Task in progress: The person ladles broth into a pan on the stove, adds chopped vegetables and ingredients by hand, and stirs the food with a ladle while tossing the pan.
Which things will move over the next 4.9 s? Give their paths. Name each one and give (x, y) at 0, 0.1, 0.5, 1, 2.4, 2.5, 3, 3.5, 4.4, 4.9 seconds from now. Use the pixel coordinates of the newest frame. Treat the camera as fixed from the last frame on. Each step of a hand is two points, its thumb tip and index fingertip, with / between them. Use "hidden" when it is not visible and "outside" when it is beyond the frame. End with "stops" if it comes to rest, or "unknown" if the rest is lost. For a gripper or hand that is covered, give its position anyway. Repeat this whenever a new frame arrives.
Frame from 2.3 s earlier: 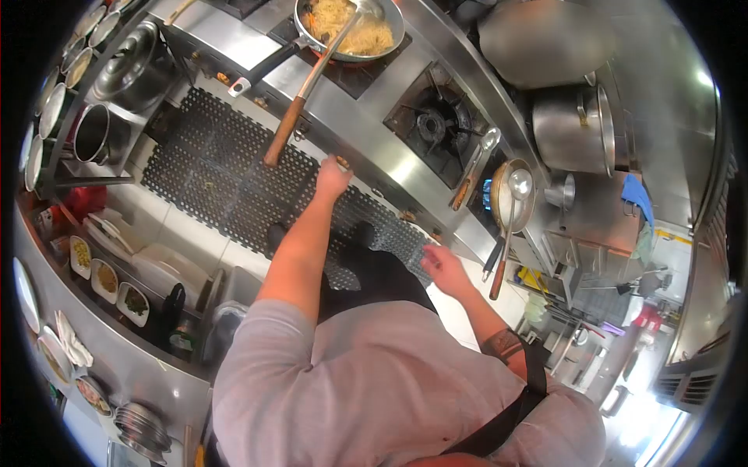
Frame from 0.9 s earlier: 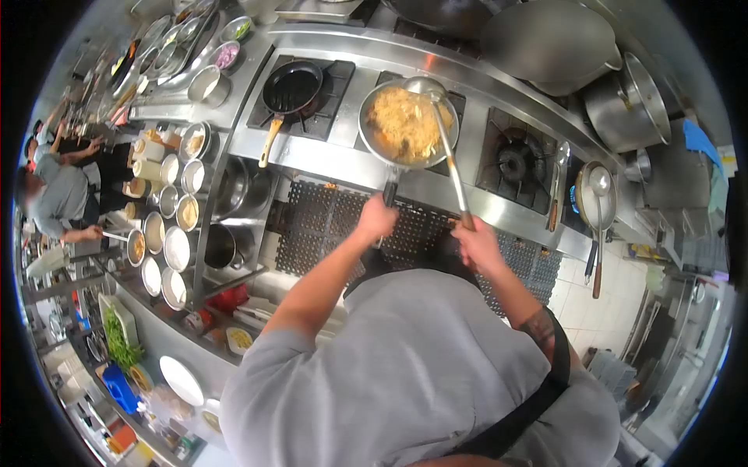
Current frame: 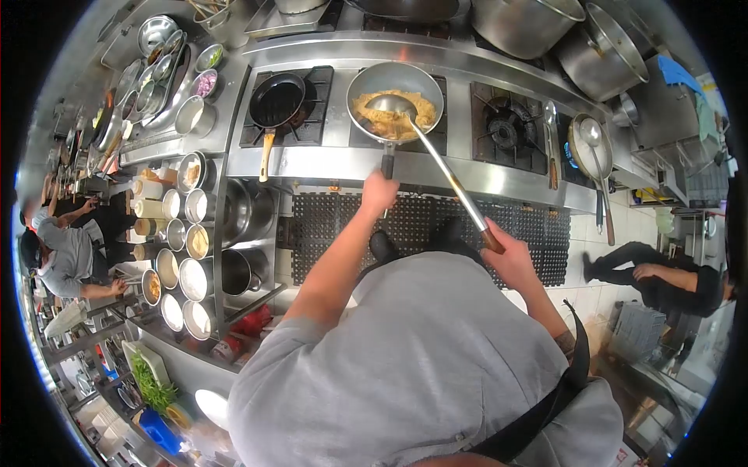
long steel ladle with wooden handle: (446, 173) (450, 169) (462, 151) (456, 133) (448, 118) (451, 120) (430, 132) (420, 146) (421, 153) (421, 153)
crumpled white cloth: (289, 422) (289, 422) (289, 422) (289, 422) (289, 422) (289, 422) (299, 428) (363, 429) stops
left hand: (394, 190)/(388, 190) (393, 201)/(388, 201) (396, 181)/(388, 180) (396, 179)/(383, 177) (390, 358)/(385, 361) (354, 376)/(346, 380) (301, 417)/(297, 419) (325, 409)/(324, 410) (448, 273)/(440, 270) (597, 284)/(597, 285)
right hand: (487, 254)/(490, 221) (489, 254)/(492, 221) (487, 236)/(494, 206) (499, 192)/(496, 164) (480, 188)/(482, 184) (480, 191)/(484, 187) (447, 203)/(453, 206) (430, 210)/(435, 208) (552, 177)/(559, 164) (612, 222)/(612, 222)

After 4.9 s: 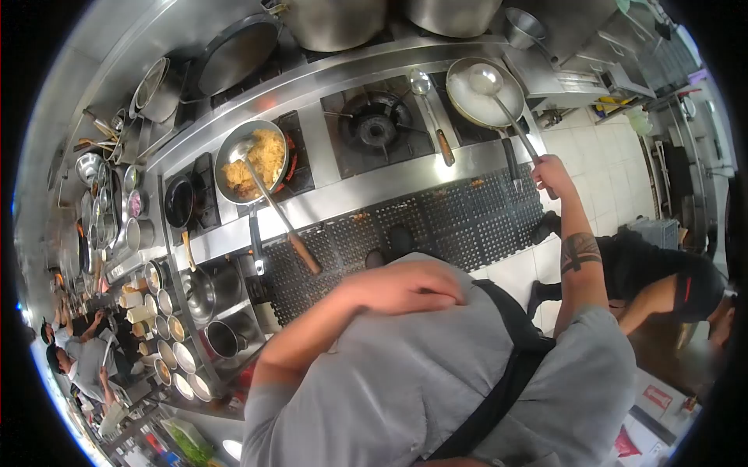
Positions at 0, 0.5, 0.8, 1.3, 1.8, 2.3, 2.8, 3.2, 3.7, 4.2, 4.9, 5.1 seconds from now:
long steel ladle with dark wooden handle: (517, 128) (537, 129) (530, 134) (536, 112) (544, 123) (548, 102) (541, 111) (537, 93) (542, 112) (543, 101) (547, 112) (542, 105)
left hand: (447, 302)/(457, 299) (536, 321)/(536, 326) (577, 237)/(566, 244) (511, 172)/(505, 179) (518, 162)/(515, 162) (517, 165)/(508, 167) (522, 166)/(510, 168) (519, 165)/(511, 168) (522, 162)/(514, 166) (501, 175)/(495, 188) (467, 220)/(460, 225) (450, 239)/(449, 242)
right hand: (535, 170)/(536, 170) (558, 179)/(558, 174) (552, 174)/(551, 171) (572, 154)/(567, 141) (591, 152)/(585, 147) (591, 128)/(582, 116) (588, 141)/(579, 134) (580, 130)/(574, 116) (582, 151)/(576, 144) (579, 150)/(576, 135) (583, 158)/(581, 150) (574, 149)/(572, 142)

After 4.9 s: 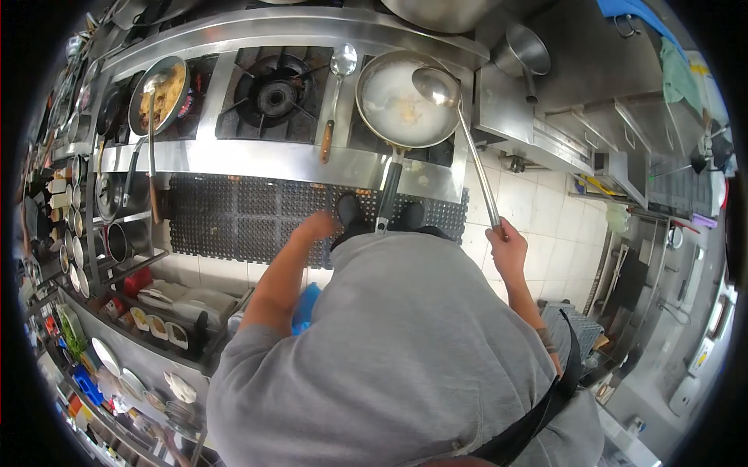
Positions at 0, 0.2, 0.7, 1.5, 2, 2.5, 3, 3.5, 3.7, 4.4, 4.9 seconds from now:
grey frying pan of noodles: (159, 96) (159, 96) (159, 96) (159, 96) (159, 96) (159, 96) (159, 96) (159, 96) (157, 98) (153, 103) (149, 124)
long steel ladle with wooden handle: (151, 152) (151, 152) (151, 152) (151, 152) (151, 152) (151, 152) (147, 142) (154, 119) (144, 120) (141, 136) (128, 177)
long steel ladle with dark wooden handle: (475, 154) (474, 144) (453, 142) (438, 132) stops
left hand: (336, 226)/(328, 228) (311, 237)/(310, 240) (351, 293)/(349, 293) (350, 321)/(349, 319) (288, 335)/(291, 334) (276, 330)/(271, 324) (200, 301)/(203, 299) (125, 194)/(139, 195) (137, 170)/(145, 170) (135, 183)/(137, 182) (134, 201)/(136, 199)
right hand: (489, 232)/(495, 221) (486, 215)/(490, 205) (469, 189)/(467, 188) (370, 237)/(356, 203) (270, 303)/(250, 281) (202, 248)/(194, 236) (151, 180)/(158, 194) (161, 183)/(166, 180) (147, 195)/(155, 187) (146, 213)/(157, 201) (136, 232)/(143, 204)

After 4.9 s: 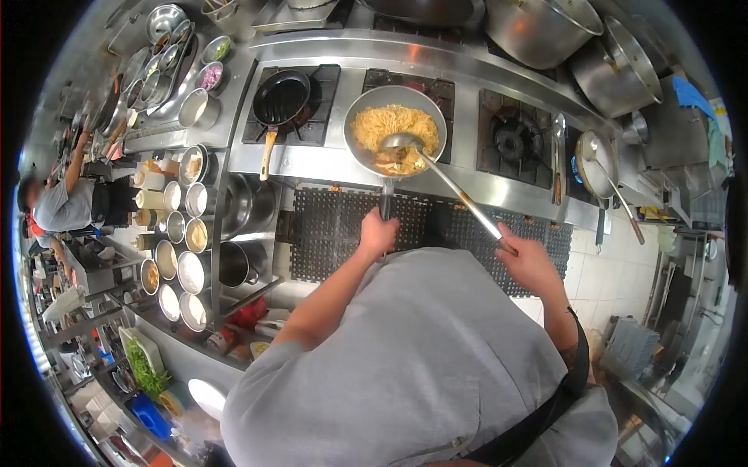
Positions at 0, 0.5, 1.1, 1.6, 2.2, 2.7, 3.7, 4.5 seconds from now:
grey frying pan of noodles: (395, 132) (392, 127) (392, 124) (403, 107) stops
long steel ladle with wooden handle: (453, 189) (449, 189) (442, 174) (457, 154) (440, 147) (484, 140) (489, 152) (489, 152)
left hand: (396, 218)/(392, 216) (396, 218)/(391, 219) (393, 214)/(391, 214) (399, 185)/(394, 188) (400, 190)/(394, 192) (350, 229)/(347, 233) (358, 292)/(357, 293) (391, 342)/(392, 342)
right hand: (501, 252)/(502, 224) (489, 254)/(491, 225) (481, 246)/(484, 220) (480, 224)/(488, 199) (448, 209)/(457, 211) (468, 185)/(471, 190) (378, 82)/(384, 82) outside

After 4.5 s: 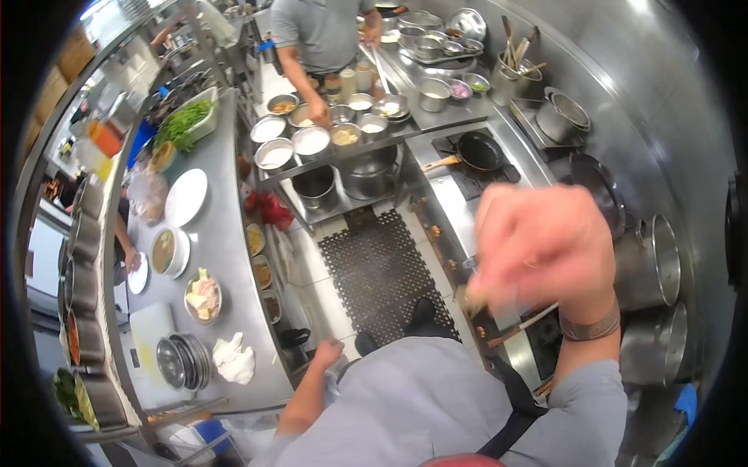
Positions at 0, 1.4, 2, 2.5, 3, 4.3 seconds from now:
left hand: (343, 345)/(340, 347) (333, 384)/(330, 383) (360, 402)/(358, 401) (361, 419)/(359, 414) outside (286, 286)/(286, 283)
right hand: (501, 293)/(487, 276) (425, 354)/(426, 346) (470, 373)/(469, 366) (491, 390)/(487, 382) (461, 380)/(460, 372) (410, 327)/(411, 321)

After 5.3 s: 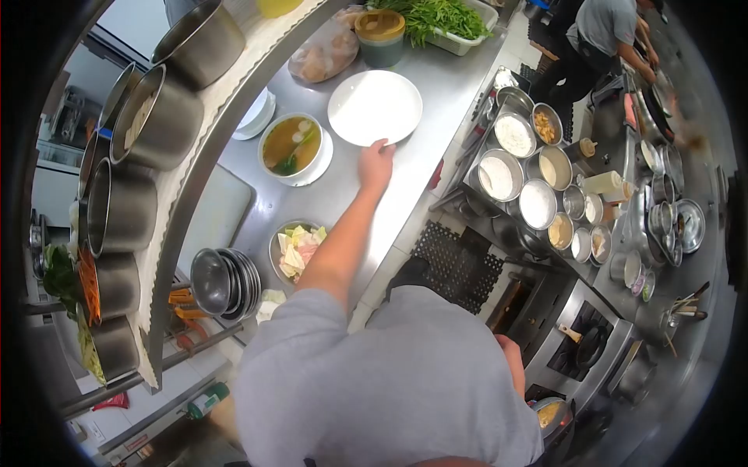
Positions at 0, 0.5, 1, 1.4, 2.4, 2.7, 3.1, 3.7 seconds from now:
grey frying pan of noodles: (550, 417) (550, 417) (550, 417) (539, 421) (528, 415) stops
long steel ladle with wooden handle: (481, 455) (481, 455) (481, 455) (484, 457) outside (470, 465) (477, 466) (491, 456)
white oval plate: (375, 109) (428, 116) stops
left hand: (395, 148)/(385, 142) (448, 166)/(441, 153) (494, 372)/(493, 365) (501, 423)/(498, 415) (488, 421)/(487, 417) (492, 421)/(491, 417) (499, 420)/(498, 416) (494, 422)/(497, 414)
right hand: (490, 343)/(493, 339) (491, 355)/(492, 352) (459, 414)/(458, 412) (455, 450)/(455, 457) (442, 455)/(439, 459) (439, 450)/(436, 454) (443, 455)/(439, 458) outside

